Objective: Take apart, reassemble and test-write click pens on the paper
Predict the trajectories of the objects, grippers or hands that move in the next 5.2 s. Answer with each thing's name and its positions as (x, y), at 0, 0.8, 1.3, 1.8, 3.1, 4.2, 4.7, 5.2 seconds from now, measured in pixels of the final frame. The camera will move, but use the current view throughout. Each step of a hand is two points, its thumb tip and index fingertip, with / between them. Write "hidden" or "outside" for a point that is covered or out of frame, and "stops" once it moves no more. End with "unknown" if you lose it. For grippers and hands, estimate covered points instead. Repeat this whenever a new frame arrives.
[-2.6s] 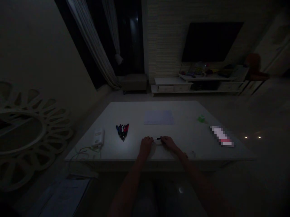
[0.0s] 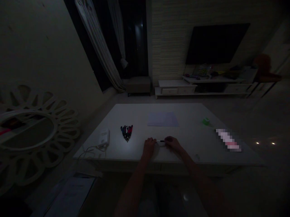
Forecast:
black pen grip section: (163, 141) (163, 141) (162, 141) (163, 142) (163, 141) (163, 141) (169, 139) (171, 135)
right hand: (164, 139)/(165, 141) (165, 139)/(165, 140) (165, 140)/(165, 138) (165, 139)/(165, 138) (165, 140)/(166, 138) (166, 141)/(167, 139) (171, 140)/(172, 137) (173, 137)/(174, 134)

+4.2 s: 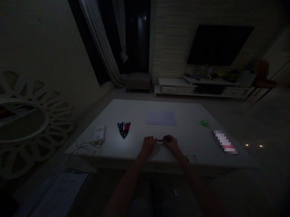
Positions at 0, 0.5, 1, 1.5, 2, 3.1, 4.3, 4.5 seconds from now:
black pen grip section: (161, 140) (167, 139) (170, 135) (163, 128) stops
right hand: (164, 141)/(165, 138) (169, 140)/(171, 137) (171, 136)/(173, 134) (164, 129)/(164, 127) (167, 130)/(167, 129) (169, 135)/(168, 134) (165, 132)/(166, 131) (165, 134)/(165, 135)

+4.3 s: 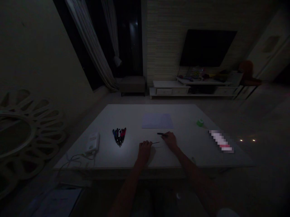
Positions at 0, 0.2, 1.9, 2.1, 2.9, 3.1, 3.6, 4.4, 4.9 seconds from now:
clear click pen barrel with black clip: hidden hidden hidden (162, 142) (159, 144) (159, 144) (159, 144) (152, 145) (154, 146)
thin pen ink refill: (155, 143) (156, 143) (162, 139) (162, 139) (162, 139) (162, 139) (162, 139) (161, 139) (167, 141)
left hand: (149, 148)/(151, 144) (149, 148)/(152, 145) (153, 146)/(158, 143) (161, 145)/(165, 142) (137, 148)/(139, 144) (133, 149)/(135, 146) (136, 149)/(138, 145) (150, 143)/(152, 141) (153, 144)/(154, 145)
right hand: (163, 136)/(163, 135) (163, 139)/(162, 139) (189, 149)/(188, 146) (190, 149)/(188, 145) (190, 149)/(189, 146) (188, 149)/(190, 143) (184, 149)/(187, 143) (166, 140)/(166, 140) (171, 143)/(169, 142)

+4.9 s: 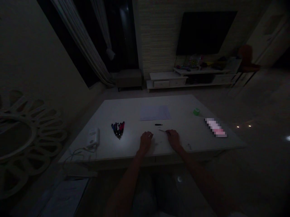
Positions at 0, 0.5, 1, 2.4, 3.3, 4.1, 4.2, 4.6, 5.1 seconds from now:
thin pen ink refill: (163, 131) (162, 133) (162, 134) (161, 134) (162, 133) (159, 135) (158, 134) (157, 134) (156, 133)
right hand: (168, 133)/(166, 132) (162, 142)/(161, 141) (159, 141)/(158, 142) (154, 137)/(153, 135) (168, 136)/(168, 134) (165, 134)/(164, 135) (164, 133)/(164, 134) (160, 133)/(158, 131) (160, 133)/(159, 129)

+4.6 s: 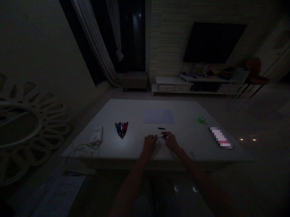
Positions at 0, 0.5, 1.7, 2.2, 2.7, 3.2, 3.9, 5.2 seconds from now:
black pen grip section: (162, 128) (162, 128) (162, 128) (161, 128) (170, 133) (166, 135) (160, 139) (160, 138)
right hand: (163, 137)/(161, 134) (163, 137)/(162, 133) (162, 135)/(162, 135) (164, 131)/(163, 128) (171, 133)/(170, 132) (168, 135)/(167, 134) (161, 139)/(161, 138) (160, 136)/(163, 142)

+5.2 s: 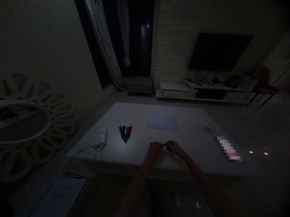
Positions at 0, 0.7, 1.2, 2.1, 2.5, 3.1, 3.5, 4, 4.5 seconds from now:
clear click pen barrel with black clip: hidden hidden hidden hidden hidden (162, 144) (162, 145) (186, 135) (188, 135)
black pen grip section: (164, 145) (164, 145) (163, 146) (164, 145) (164, 145) (167, 143) (171, 144) (177, 144) (176, 143)
left hand: (161, 148)/(160, 147) (161, 148)/(161, 147) (161, 148)/(160, 147) (161, 148)/(161, 147) (161, 148)/(161, 147) (159, 146)/(160, 143) (159, 147)/(161, 145) (156, 145)/(158, 140) (156, 145)/(158, 141)
right hand: (165, 142)/(167, 148) (165, 143)/(167, 149) (165, 144)/(167, 149) (166, 143)/(168, 150) (166, 143)/(168, 149) (170, 141)/(170, 148) (165, 149)/(162, 146) (190, 131)/(186, 141) (192, 129)/(187, 136)

